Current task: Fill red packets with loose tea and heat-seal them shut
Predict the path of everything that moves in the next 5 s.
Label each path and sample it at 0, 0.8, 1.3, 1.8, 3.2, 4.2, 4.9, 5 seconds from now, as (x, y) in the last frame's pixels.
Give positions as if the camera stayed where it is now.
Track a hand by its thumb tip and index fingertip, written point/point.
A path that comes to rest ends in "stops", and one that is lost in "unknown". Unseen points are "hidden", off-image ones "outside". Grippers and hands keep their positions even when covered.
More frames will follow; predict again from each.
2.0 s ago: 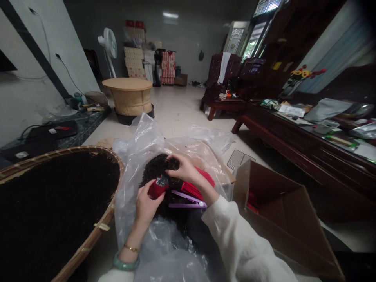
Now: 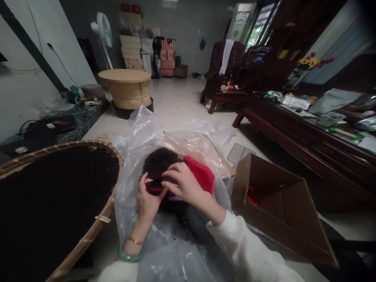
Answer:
red tea packet with gold label: (154, 188) (156, 188) (156, 187) (156, 188) (158, 181) stops
left hand: (164, 186)/(146, 173) (164, 187)/(161, 180) (164, 186)/(159, 178) (165, 186)/(160, 179) (163, 188)/(156, 171) (160, 186)/(159, 184) (161, 185)/(161, 181) (161, 185)/(161, 180)
right hand: (162, 183)/(160, 176) (156, 188)/(155, 186) (164, 182)/(162, 177) (164, 181)/(160, 178) (157, 176)/(161, 181) (169, 182)/(165, 173) (169, 173)/(158, 168) (169, 172)/(159, 168)

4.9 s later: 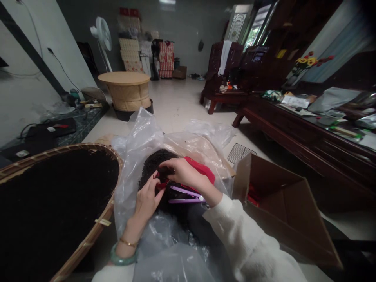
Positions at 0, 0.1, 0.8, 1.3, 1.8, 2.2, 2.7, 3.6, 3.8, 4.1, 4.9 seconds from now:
red tea packet with gold label: (160, 185) (160, 185) (160, 185) (159, 184) (159, 185) (158, 185) (155, 187) (165, 192) (163, 197) stops
left hand: (161, 187)/(161, 183) (161, 187)/(161, 183) (160, 186)/(160, 181) (160, 186)/(159, 181) (160, 186)/(159, 181) (161, 187)/(152, 172) (157, 188)/(150, 170) (170, 199)/(164, 185) (170, 200)/(166, 188) (166, 198)/(164, 187) (169, 199)/(164, 188)
right hand: (169, 175)/(158, 170) (169, 175)/(158, 171) (164, 170)/(158, 165) (162, 174)/(158, 165) (174, 167)/(169, 162) (162, 172)/(156, 171) (157, 190)/(161, 185) (164, 186)/(174, 191) (163, 191)/(167, 199) (170, 200)/(166, 198) (165, 191)/(163, 192)

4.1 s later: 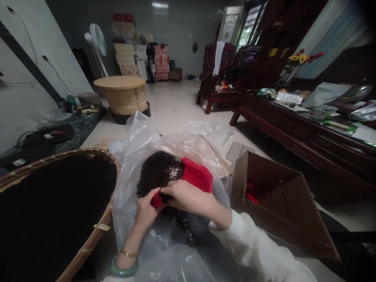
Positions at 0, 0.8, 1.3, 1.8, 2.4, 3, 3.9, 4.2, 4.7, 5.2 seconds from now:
red tea packet with gold label: (157, 200) (160, 199) (158, 201) (165, 198) (160, 206) (158, 206) (164, 206) (167, 211) (166, 207) (165, 207)
purple handheld heat sealer: (183, 198) (183, 198) (183, 198) (183, 198) (183, 198) (181, 197) (172, 188) stops
left hand: (164, 200)/(162, 189) (168, 200)/(162, 190) (166, 201)/(163, 192) (170, 213)/(168, 195) (162, 189)/(162, 192) (169, 199)/(163, 192) (173, 200)/(167, 194) (177, 207)/(170, 199) (175, 202)/(169, 195) (174, 201)/(169, 193)
right hand: (168, 201)/(164, 200) (162, 193)/(161, 194) (166, 195)/(162, 182) (164, 182)/(168, 185) (160, 190)/(162, 186) (174, 196)/(172, 185) (172, 195)/(168, 182) (167, 195)/(164, 186) stops

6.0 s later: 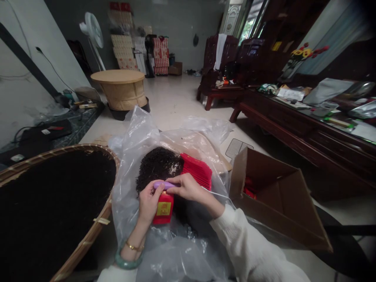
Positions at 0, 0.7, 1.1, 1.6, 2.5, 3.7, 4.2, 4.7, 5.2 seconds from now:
red tea packet with gold label: hidden hidden hidden hidden (188, 159) (187, 161) (164, 186) stops
purple handheld heat sealer: (169, 186) (180, 172) (189, 192) stops
left hand: (163, 183)/(164, 183) (164, 184)/(158, 175) (164, 185)/(152, 171) (162, 185)/(156, 174) (157, 183)/(156, 180) (158, 184)/(156, 181) (167, 190)/(167, 187) (165, 189)/(164, 187) (164, 190)/(162, 187)
right hand: (166, 191)/(162, 186) (175, 179)/(175, 166) (164, 188)/(165, 188) (165, 189)/(169, 193) (191, 162)/(190, 164) (194, 166)/(193, 163) (177, 180)/(167, 178) (172, 177)/(167, 169) (170, 176)/(171, 173)

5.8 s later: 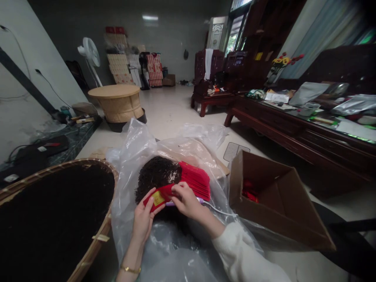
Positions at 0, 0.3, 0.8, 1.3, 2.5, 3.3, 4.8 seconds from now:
red tea packet with gold label: (159, 197) (162, 199) (163, 206) (166, 202) (152, 196) (155, 195) (156, 197)
left hand: (153, 196)/(154, 189) (153, 196)/(158, 191) (150, 195)/(158, 193) (163, 206)/(161, 191) (155, 197)/(148, 188) (160, 195)/(153, 184) (162, 198)/(153, 187)
right hand: (169, 196)/(167, 196) (165, 203)/(159, 201) (167, 202)/(157, 204) (166, 188)/(154, 202) (164, 182)/(157, 171) (168, 190)/(156, 181) (164, 190)/(160, 190)

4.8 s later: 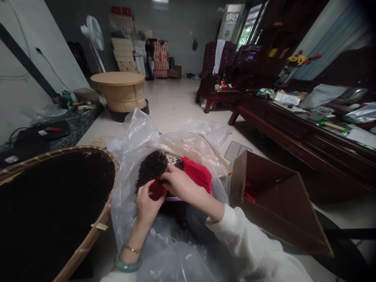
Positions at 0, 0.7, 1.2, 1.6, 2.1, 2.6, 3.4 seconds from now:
left hand: (162, 191)/(154, 180) (162, 193)/(159, 182) (161, 194)/(155, 182) (159, 192)/(150, 178) (159, 193)/(152, 188) (160, 192)/(155, 186) (157, 194)/(147, 181)
right hand: (165, 184)/(161, 184) (157, 199)/(157, 187) (165, 172)/(161, 170) (165, 180)/(159, 170) (168, 172)/(164, 168) (162, 185)/(155, 184) (158, 199)/(148, 180)

